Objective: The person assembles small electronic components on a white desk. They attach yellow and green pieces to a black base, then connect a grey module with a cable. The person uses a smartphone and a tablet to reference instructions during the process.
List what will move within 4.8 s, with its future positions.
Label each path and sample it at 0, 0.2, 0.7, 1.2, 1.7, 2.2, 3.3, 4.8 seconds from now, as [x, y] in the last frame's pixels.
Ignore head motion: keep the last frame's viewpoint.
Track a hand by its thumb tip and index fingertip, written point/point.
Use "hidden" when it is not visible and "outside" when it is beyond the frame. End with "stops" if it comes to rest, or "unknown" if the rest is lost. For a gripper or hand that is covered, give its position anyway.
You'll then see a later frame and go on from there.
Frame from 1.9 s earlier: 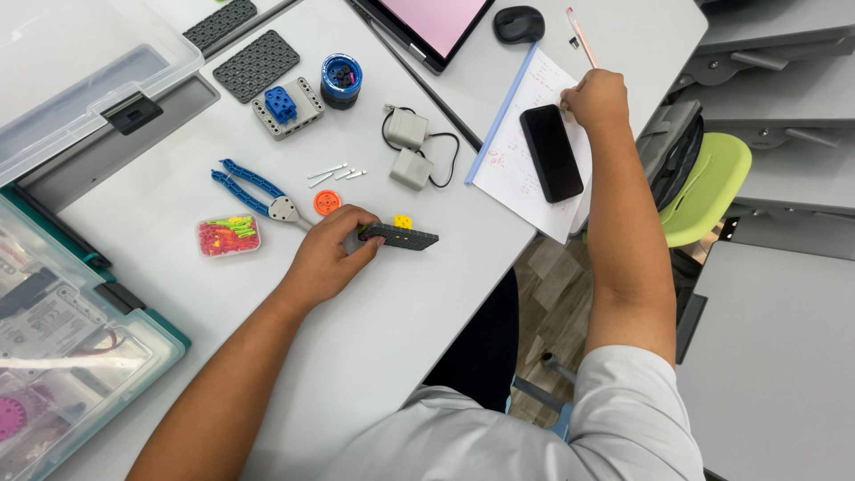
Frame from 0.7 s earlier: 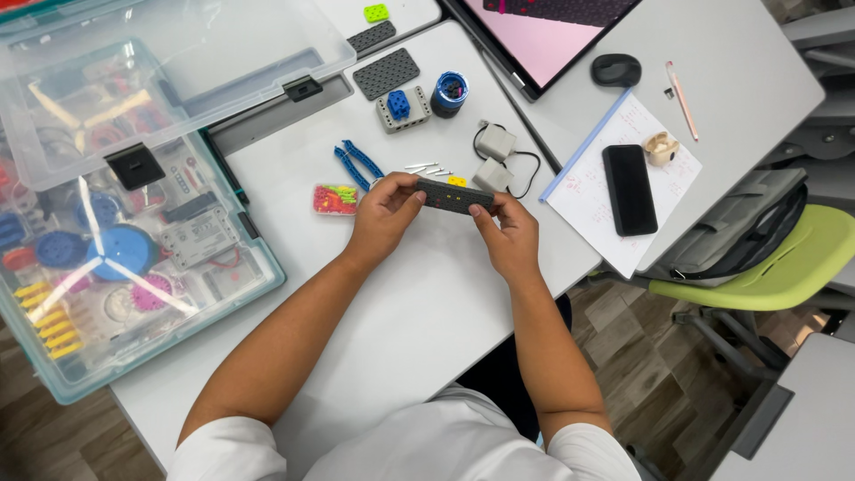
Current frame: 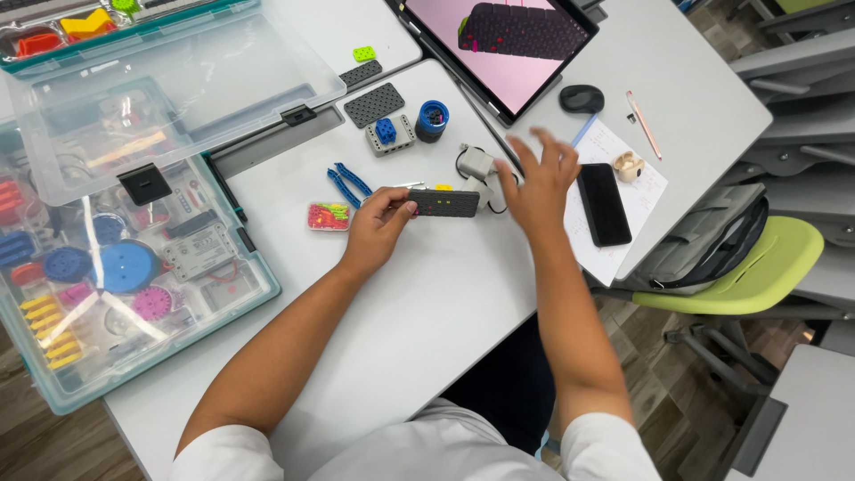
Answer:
black base plate with yellow and green pieces: [442, 202] [455, 210] [458, 211] [459, 211] [460, 210] [454, 219] [462, 213] [462, 213]
left hand: [414, 204]/[416, 194] [428, 209]/[430, 199] [430, 211]/[433, 201] [429, 212]/[433, 204] [430, 212]/[434, 202] [426, 216]/[431, 205] [434, 218]/[435, 208] [435, 216]/[435, 206]
right hand: [494, 163]/[506, 139] [501, 104]/[506, 65] [515, 92]/[518, 56] [507, 101]/[512, 68] [532, 85]/[536, 57] [486, 163]/[478, 155] [535, 85]/[538, 59] [547, 87]/[550, 56]

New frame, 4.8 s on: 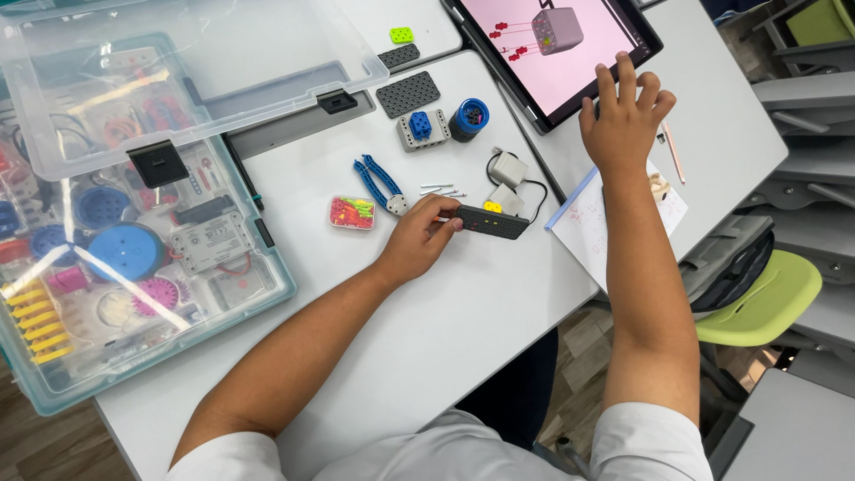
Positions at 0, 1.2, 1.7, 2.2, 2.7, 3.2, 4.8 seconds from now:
black base plate with yellow and green pieces: [489, 222] [459, 257] [429, 276] stops
left hand: [461, 222]/[462, 211] [429, 279]/[440, 270] [414, 318]/[407, 294] [413, 312]/[407, 287] stops
right hand: [590, 97]/[601, 65] [481, 275]/[480, 255] [594, 228]/[636, 204] [609, 216]/[651, 204] [647, 190]/[652, 170] [634, 191]/[653, 185] unknown

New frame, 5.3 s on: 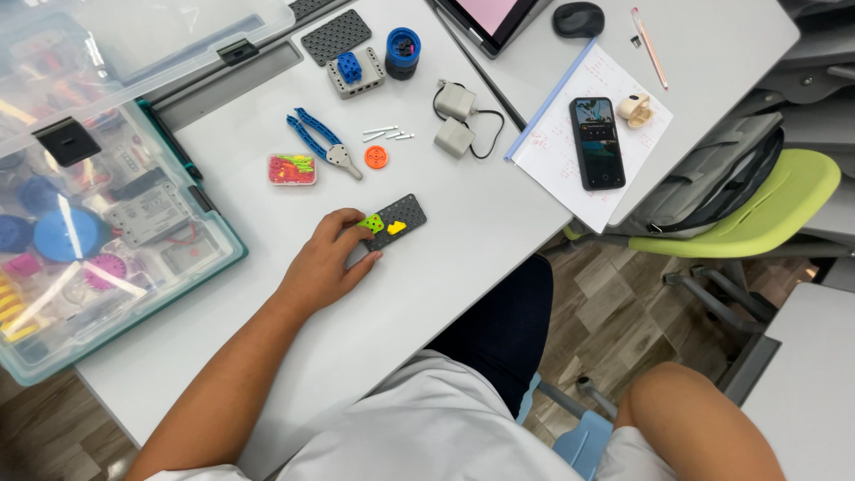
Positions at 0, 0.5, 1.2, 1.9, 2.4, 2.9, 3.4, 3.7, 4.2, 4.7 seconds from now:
left hand: [376, 258]/[368, 238] [376, 260]/[368, 232] [369, 257]/[364, 229] [369, 256]/[365, 229] [368, 257]/[364, 227] [368, 256]/[364, 224] [369, 256]/[365, 224] [369, 250]/[362, 219] [367, 245]/[356, 216] [356, 226]/[352, 213]

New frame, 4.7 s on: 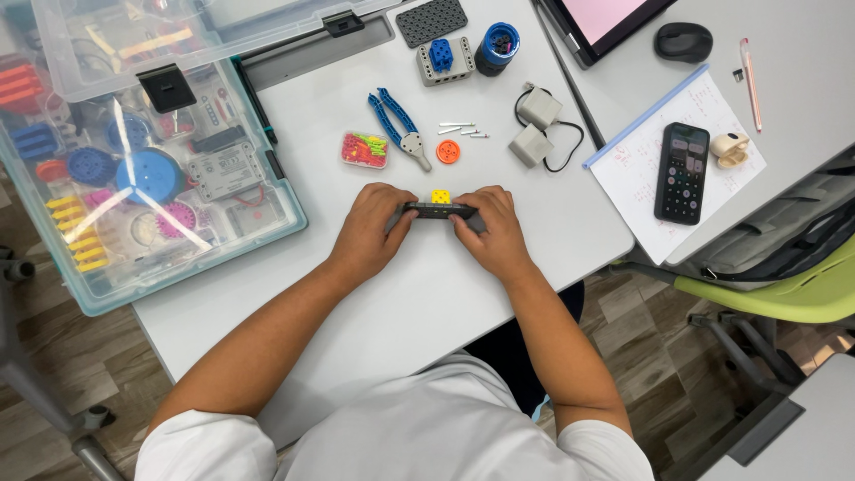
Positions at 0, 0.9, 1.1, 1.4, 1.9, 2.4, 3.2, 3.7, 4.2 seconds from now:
black base plate with yellow and green pieces: [440, 208] [437, 195] [369, 132] [328, 89] stops
grey motor module with black cable: [530, 146] [530, 146] [530, 146] [530, 146] [530, 146] [530, 146] [502, 185] [467, 207] [474, 225]
left hand: [413, 216]/[412, 203] [397, 202]/[397, 187] [330, 149]/[325, 135] [303, 114]/[294, 103] [314, 121]/[294, 88] [471, 172]/[475, 149] [447, 207]/[445, 175] [460, 225]/[463, 193] [490, 245]/[460, 218]
right hand: [453, 221]/[457, 201] [466, 212]/[473, 200] [467, 206]/[472, 195] [466, 204]/[469, 194] [489, 195]/[494, 185] [537, 195]/[552, 163] [529, 169]/[498, 183] [477, 238]/[495, 211] [482, 204]/[490, 192]

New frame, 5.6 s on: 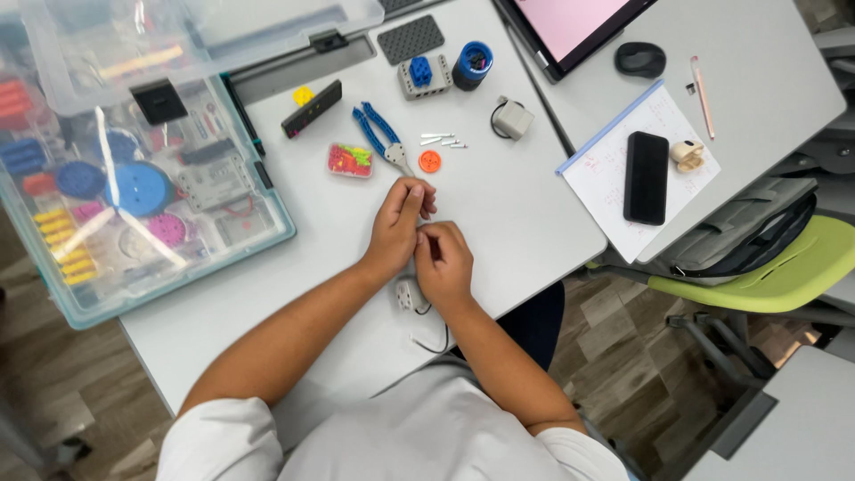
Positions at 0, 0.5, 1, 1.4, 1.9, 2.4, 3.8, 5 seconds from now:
grey motor module with black cable: [407, 294] [398, 310] [427, 235] [443, 229] [433, 235] [428, 240] [399, 227] [395, 225]
left hand: [423, 191]/[436, 195] [380, 197]/[388, 207] [401, 225]/[405, 221] [426, 267]/[430, 222] [427, 264]/[435, 220] [419, 262]/[431, 225] [405, 244]/[408, 212] [402, 243]/[405, 210]
right hand: [421, 235]/[421, 233] [409, 335]/[388, 296] [436, 253]/[424, 224] [466, 222]/[431, 221] [457, 225]/[426, 226] [450, 230]/[425, 232] [613, 181]/[670, 153] [669, 169]/[657, 152]

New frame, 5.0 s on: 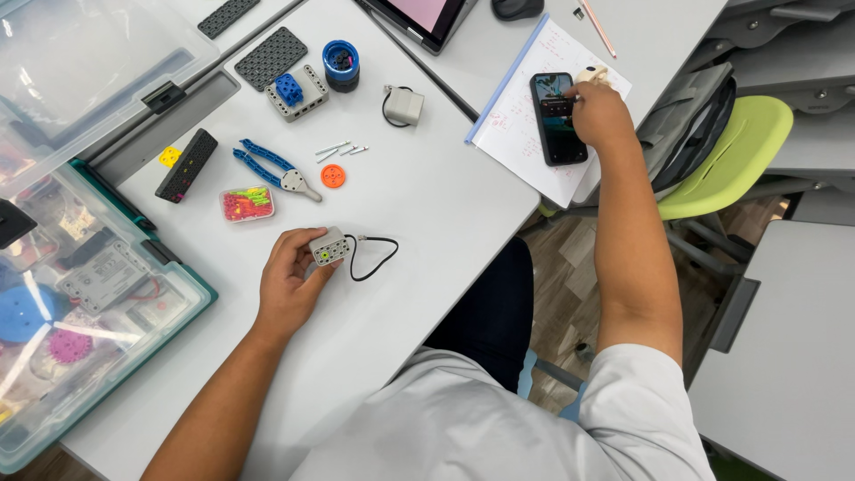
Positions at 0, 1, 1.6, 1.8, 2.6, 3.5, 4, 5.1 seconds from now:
right hand: [581, 101]/[566, 88] [571, 127]/[551, 119] [596, 128]/[591, 113] [597, 137]/[592, 124] [578, 132]/[578, 104] [570, 136]/[580, 131] [570, 142]/[578, 122] [582, 123]/[581, 122]

